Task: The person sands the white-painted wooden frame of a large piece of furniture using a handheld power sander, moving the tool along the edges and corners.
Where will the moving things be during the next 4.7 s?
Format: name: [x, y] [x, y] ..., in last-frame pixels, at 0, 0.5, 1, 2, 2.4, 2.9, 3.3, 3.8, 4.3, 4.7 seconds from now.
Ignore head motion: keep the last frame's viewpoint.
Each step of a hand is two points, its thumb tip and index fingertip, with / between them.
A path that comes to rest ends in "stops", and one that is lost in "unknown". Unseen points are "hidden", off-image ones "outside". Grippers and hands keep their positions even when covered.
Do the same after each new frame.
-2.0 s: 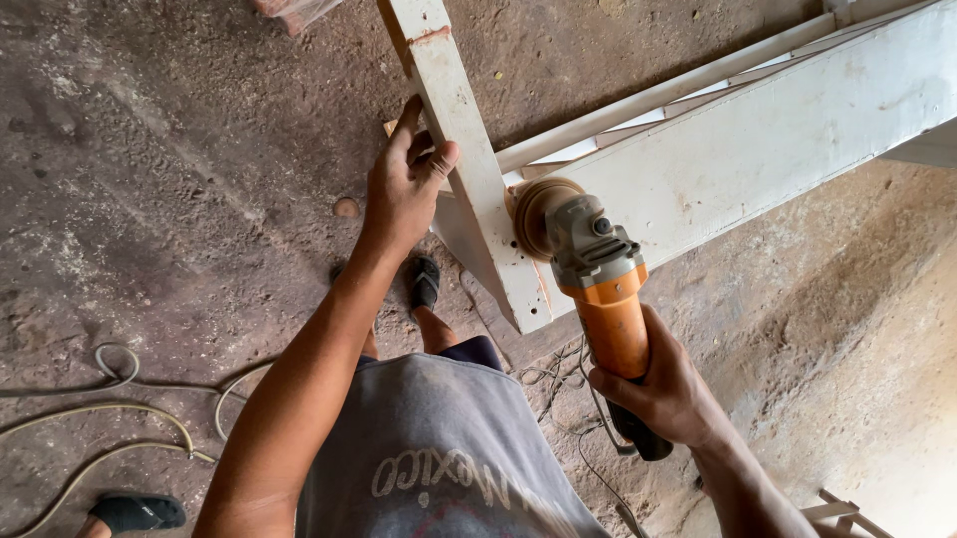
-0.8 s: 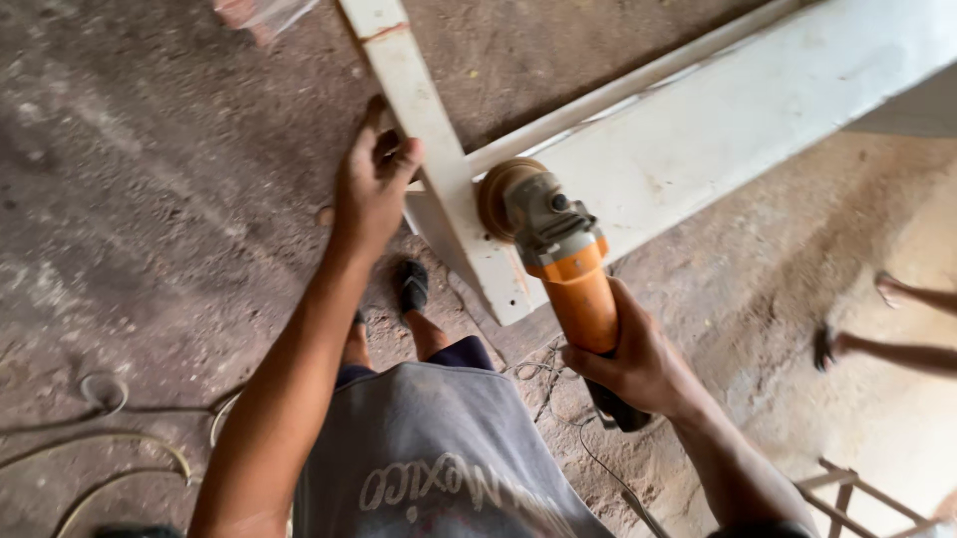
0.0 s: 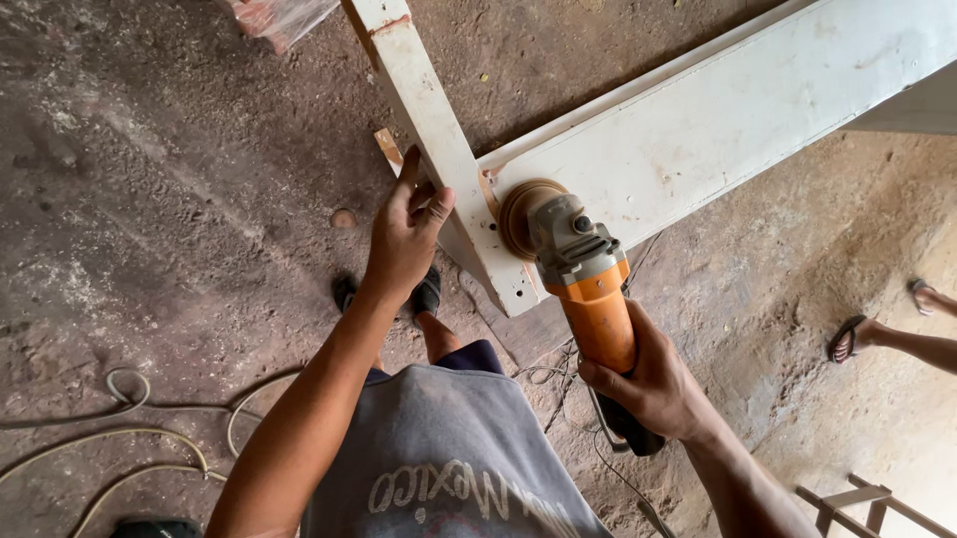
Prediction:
orange handheld power sander: [591, 297] [597, 298] [598, 303] [635, 341] [612, 327] [612, 311] [605, 309] [605, 306] [603, 303] [602, 290]
left hand: [452, 192]/[417, 141] [568, 356]/[528, 276] [606, 403]/[566, 302] [511, 299]/[477, 261] stops
right hand: [582, 368]/[595, 316] [587, 368]/[600, 314] [587, 374]/[599, 313] [630, 416]/[630, 358] [612, 398]/[614, 344] [610, 383]/[616, 327] [609, 383]/[611, 325] [610, 378]/[610, 322] [606, 375]/[608, 321] [607, 365]/[609, 309]

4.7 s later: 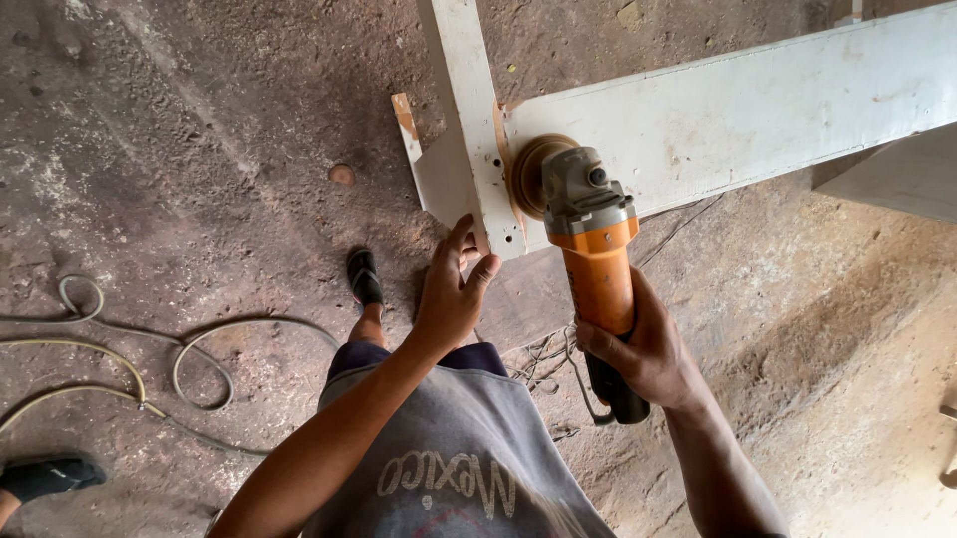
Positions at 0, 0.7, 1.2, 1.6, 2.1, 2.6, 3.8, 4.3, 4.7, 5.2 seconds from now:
orange handheld power sander: [592, 254] [598, 243] [599, 236] [599, 229] [597, 210] [585, 191] [604, 309] [599, 311] [597, 309] [596, 298]
right hand: [582, 329]/[595, 278] [583, 316]/[597, 267] [585, 308]/[597, 266] [586, 301]/[597, 256] [583, 282]/[595, 243] [574, 265]/[586, 227] [587, 378]/[599, 330] [584, 377]/[600, 320] [584, 377]/[598, 318] [583, 365]/[596, 312]

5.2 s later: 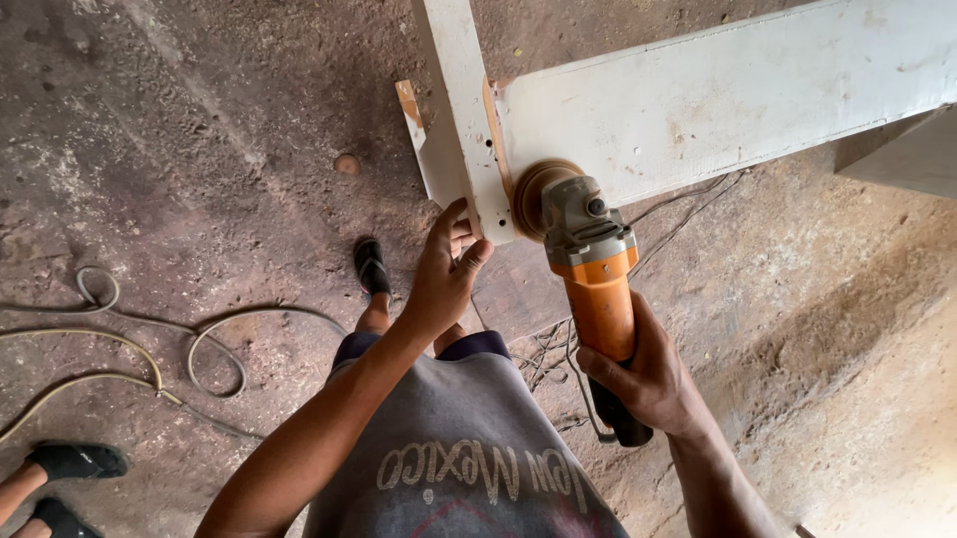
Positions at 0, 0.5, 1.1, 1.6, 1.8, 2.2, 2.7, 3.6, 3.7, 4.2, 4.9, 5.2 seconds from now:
orange handheld power sander: [594, 284] [590, 286] [606, 295] [591, 306] [591, 305] [594, 304] [597, 305] [585, 278] [588, 279] [596, 283] [600, 262] [587, 256]
right hand: [580, 353]/[595, 299] [577, 355]/[592, 299] [587, 365]/[602, 312] [578, 375]/[593, 316] [580, 375]/[593, 317] [580, 376]/[597, 316] [582, 372]/[595, 319] [576, 351]/[590, 293] [577, 351]/[590, 295] [584, 352]/[600, 298] [583, 334]/[597, 287] [575, 330]/[587, 276]

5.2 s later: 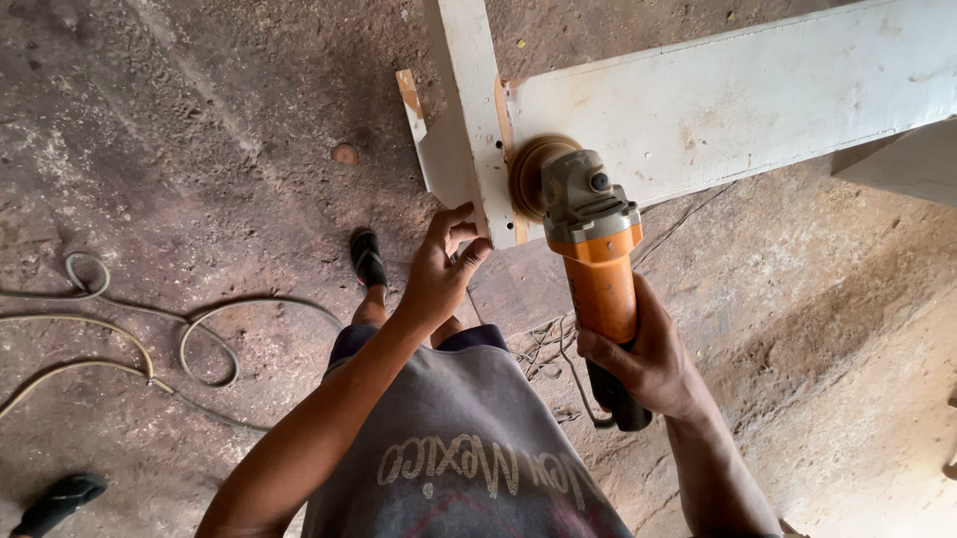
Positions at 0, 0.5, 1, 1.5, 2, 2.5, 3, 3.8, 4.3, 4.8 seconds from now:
orange handheld power sander: [595, 262] [594, 257] [595, 244] [594, 227] [599, 209] [641, 265] [588, 314] [611, 304] [600, 290] [588, 289]
right hand: [581, 336]/[595, 281] [581, 334]/[595, 278] [580, 321]/[595, 268] [579, 304]/[594, 258] [580, 283]/[597, 241] [615, 341]/[631, 291] [575, 385]/[591, 321] [593, 373]/[613, 314] [583, 362]/[601, 307] [573, 365]/[591, 305]

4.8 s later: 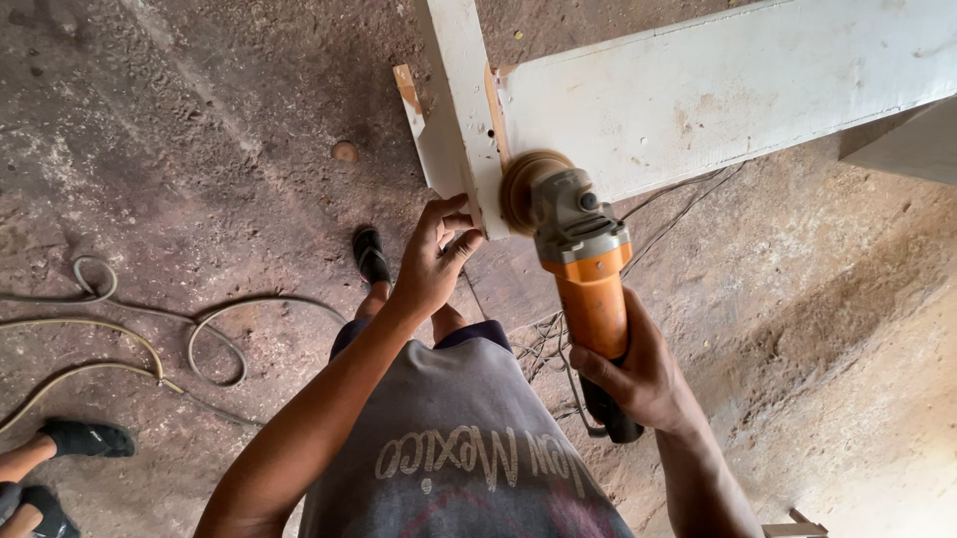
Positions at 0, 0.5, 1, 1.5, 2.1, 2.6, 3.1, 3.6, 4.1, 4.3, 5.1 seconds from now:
orange handheld power sander: [586, 278] [565, 309] [604, 313] [594, 303] [608, 276] [674, 298] [712, 349] [600, 315] [649, 299] [707, 290] [730, 268]
left hand: [480, 238]/[470, 199] [467, 240]/[470, 201] [465, 240]/[470, 198] [465, 241]/[469, 199] [467, 239]/[470, 197] [461, 241]/[465, 204] [468, 210]/[452, 171] [479, 215]/[464, 182] [483, 220]/[470, 182] [482, 219]/[466, 184] [475, 216]/[462, 188]
right hand: [572, 354]/[589, 294] [561, 383]/[577, 313] [588, 385]/[609, 322] [575, 376]/[592, 312] [590, 348]/[606, 289] [643, 365]/[663, 313] [679, 396]/[694, 356] [589, 383]/[612, 321] [629, 366]/[643, 318] [678, 348]/[693, 311] [700, 333]/[714, 285]

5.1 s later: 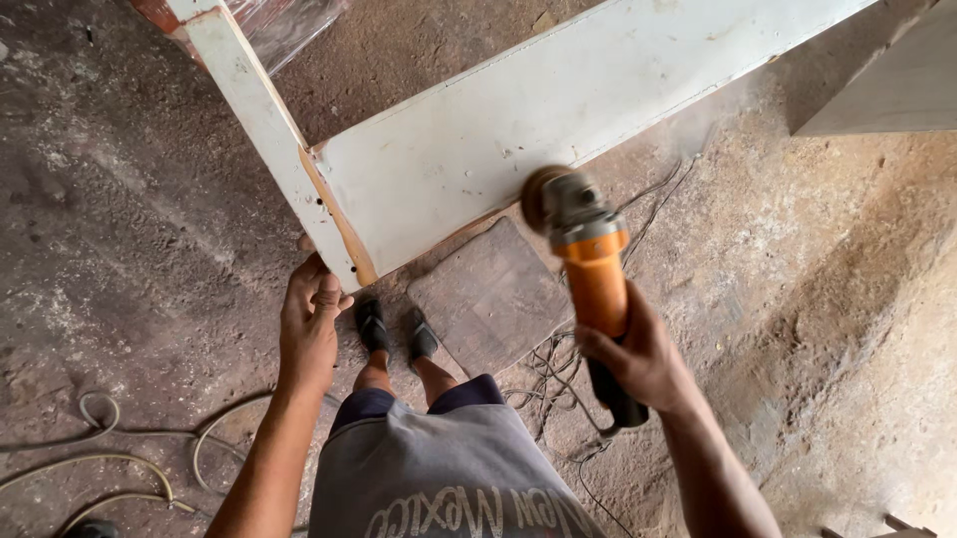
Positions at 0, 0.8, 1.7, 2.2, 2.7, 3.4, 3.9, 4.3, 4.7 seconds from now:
orange handheld power sander: [591, 269] [651, 233] [729, 383] [818, 355] [701, 257] [695, 201] [670, 205] [850, 106] [796, 126]
left hand: [329, 277]/[330, 254] [425, 286]/[412, 245] [507, 309]/[494, 263] [775, 419]/[757, 353] [511, 231]/[477, 194] [510, 237]/[480, 200] [520, 217]/[483, 191] [515, 215]/[478, 191] [640, 156]/[621, 120]
right hand: [574, 339]/[589, 289] [632, 295]/[644, 252] [706, 420]/[707, 393] [805, 402]/[792, 369] [707, 321]/[696, 272] [698, 264]/[695, 223] [703, 262]/[694, 205] [842, 162]/[838, 134] [832, 177]/[811, 129]

